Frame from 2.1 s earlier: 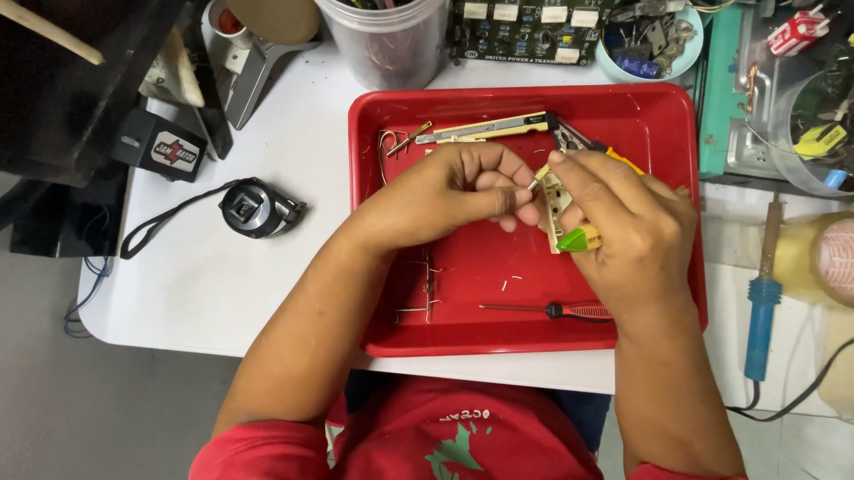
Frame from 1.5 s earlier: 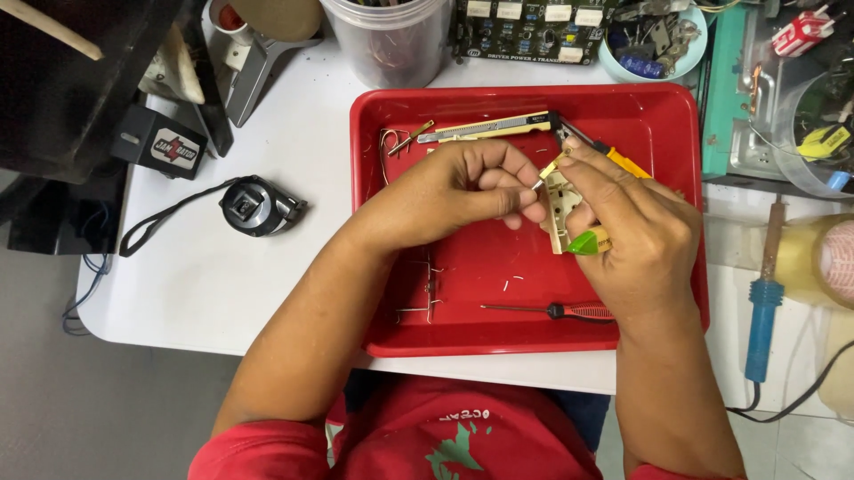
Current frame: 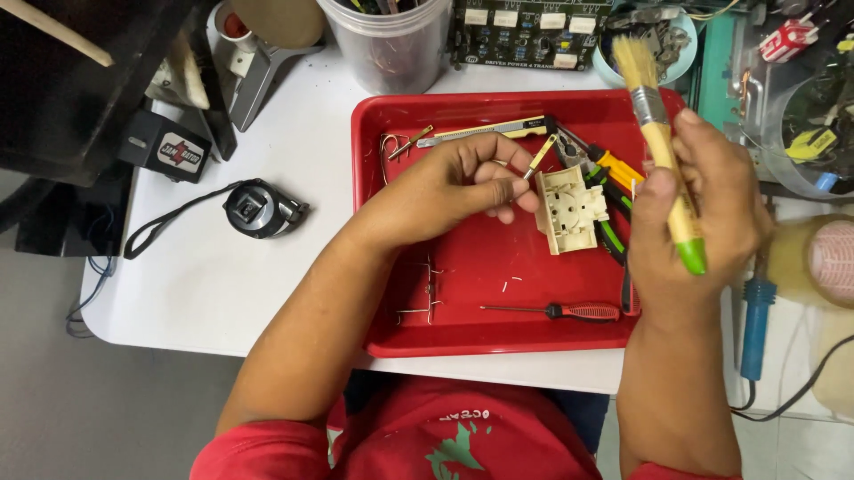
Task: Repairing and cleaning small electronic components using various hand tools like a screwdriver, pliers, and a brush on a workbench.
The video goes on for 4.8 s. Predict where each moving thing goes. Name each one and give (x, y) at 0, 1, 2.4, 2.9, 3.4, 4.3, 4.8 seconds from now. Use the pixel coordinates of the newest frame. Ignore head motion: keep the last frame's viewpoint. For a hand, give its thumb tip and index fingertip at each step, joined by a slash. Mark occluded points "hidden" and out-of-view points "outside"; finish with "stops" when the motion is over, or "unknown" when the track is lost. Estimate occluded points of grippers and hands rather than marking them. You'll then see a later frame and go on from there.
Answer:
small brass contact strip: (538, 159) (517, 132) (301, 88) (327, 193) (329, 191) (360, 175) (504, 134)
wooden paintbrush with green tip: (660, 149) (630, 174) (623, 216) (527, 121) (519, 153) (523, 229) (523, 229)
left hand: (520, 183)/(528, 175) (501, 157)/(524, 139) (319, 126)/(323, 77) (331, 219)/(346, 192) (331, 212)/(347, 193) (355, 195)/(379, 185) (506, 163)/(510, 140)
right hand: (659, 174)/(684, 124) (638, 168)/(624, 153) (597, 167)/(620, 169) (477, 132)/(454, 118) (453, 158)/(471, 149) (624, 286)/(628, 277) (612, 267)/(639, 269)

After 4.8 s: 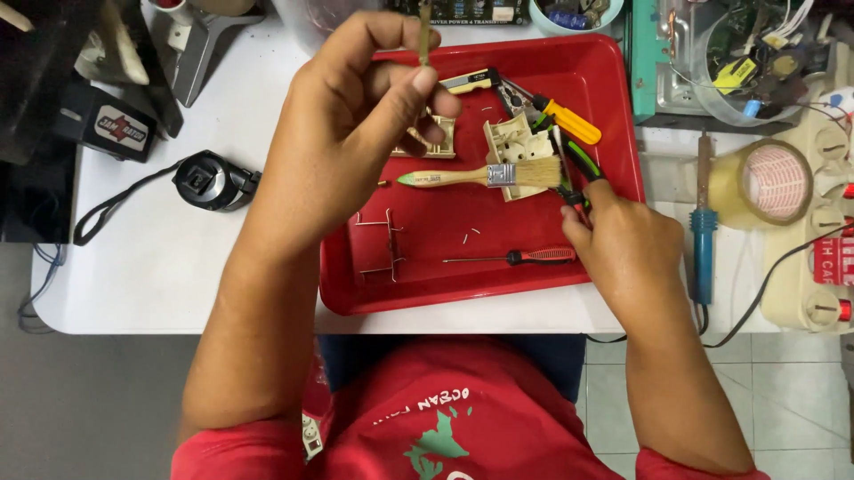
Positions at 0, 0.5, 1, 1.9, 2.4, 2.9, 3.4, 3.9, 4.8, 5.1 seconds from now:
small brass contact strip: (424, 43) (462, 30) (439, 53) (447, 61) stops
large red and black flathead screwdriver: (575, 204) (745, 68) (584, 106) (507, 130) stops
left hand: (429, 72)/(433, 51) (465, 57)/(465, 45) (443, 75)/(455, 56) (450, 83)/(463, 68) (452, 86)/(463, 71) stops
right hand: (570, 211)/(595, 210) (724, 112)/(759, 27) (572, 106)/(572, 96) (483, 122)/(490, 101) (481, 124)/(487, 102) (481, 125)/(490, 101) (482, 126)/(488, 103) (473, 127)/(482, 100) (487, 125)/(493, 105) (487, 123)/(492, 103)

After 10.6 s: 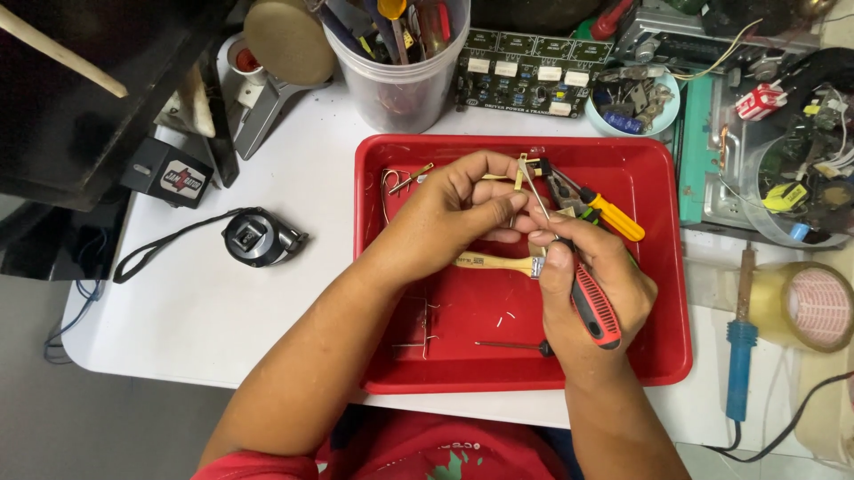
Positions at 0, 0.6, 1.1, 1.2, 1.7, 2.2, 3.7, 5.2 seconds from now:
small brass contact strip: (519, 175) (518, 176) (517, 174) (518, 175) (518, 174) (519, 176) (517, 173) (489, 180)
large red and black flathead screwdriver: (566, 251) (565, 251) (566, 249) (566, 249) (569, 254) (566, 251) (564, 249) (638, 240)
left hand: (523, 202)/(531, 176) (523, 202)/(531, 176) (522, 201)/(529, 176) (521, 202)/(530, 177) (521, 201)/(529, 175) (523, 202)/(531, 176) (517, 197)/(529, 174) (501, 179)/(502, 182)
right hand: (561, 244)/(553, 227) (562, 240)/(551, 226) (561, 238)/(551, 225) (562, 240)/(550, 226) (567, 243)/(555, 228) (564, 244)/(552, 227) (546, 238)/(548, 222) (644, 223)/(606, 201)

